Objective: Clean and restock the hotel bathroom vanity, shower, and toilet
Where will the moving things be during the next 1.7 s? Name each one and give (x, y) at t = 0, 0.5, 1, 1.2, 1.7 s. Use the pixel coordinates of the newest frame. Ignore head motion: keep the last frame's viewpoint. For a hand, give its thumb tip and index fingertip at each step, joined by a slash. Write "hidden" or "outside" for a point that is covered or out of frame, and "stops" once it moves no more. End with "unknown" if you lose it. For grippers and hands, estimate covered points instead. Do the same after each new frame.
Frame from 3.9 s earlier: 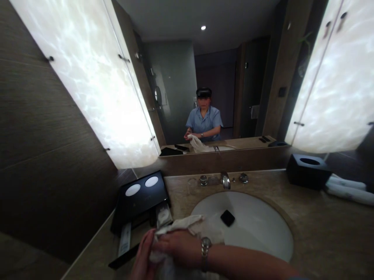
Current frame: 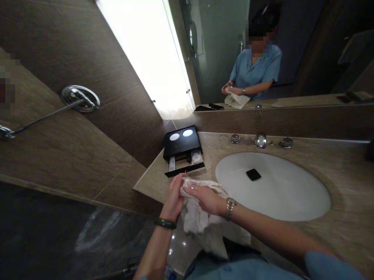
white cloth: (202, 210) (192, 182) (185, 164) (182, 157) (189, 164)
clear drinking glass: hidden (170, 150) (173, 131) stops
left hand: (182, 175)/(185, 175) (169, 142)/(170, 144) (176, 129)/(173, 128) stops
right hand: (190, 207)/(179, 196) (184, 186)/(178, 181) unknown

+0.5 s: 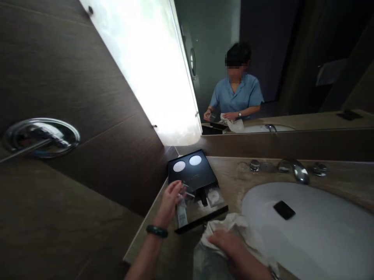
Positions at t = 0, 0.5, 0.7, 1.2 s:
white cloth: (225, 245) (208, 214) (203, 203) (210, 208)
clear drinking glass: (184, 192) (178, 159) stops
left hand: (182, 181)/(181, 181) (182, 155)/(177, 154) stops

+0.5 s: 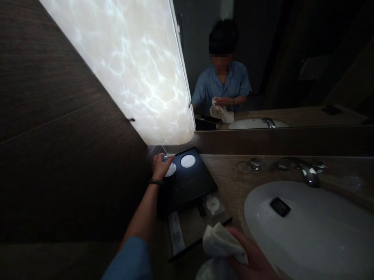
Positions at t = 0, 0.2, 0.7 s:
white cloth: (214, 239) (206, 225) (212, 224)

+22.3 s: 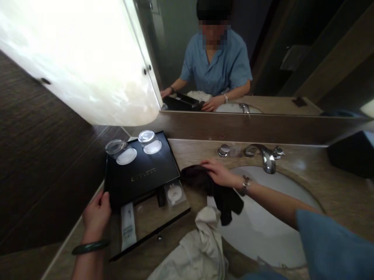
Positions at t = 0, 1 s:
dark brown cloth: (213, 189) (168, 169)
right hand: (205, 171)/(196, 170) (167, 162)/(157, 159)

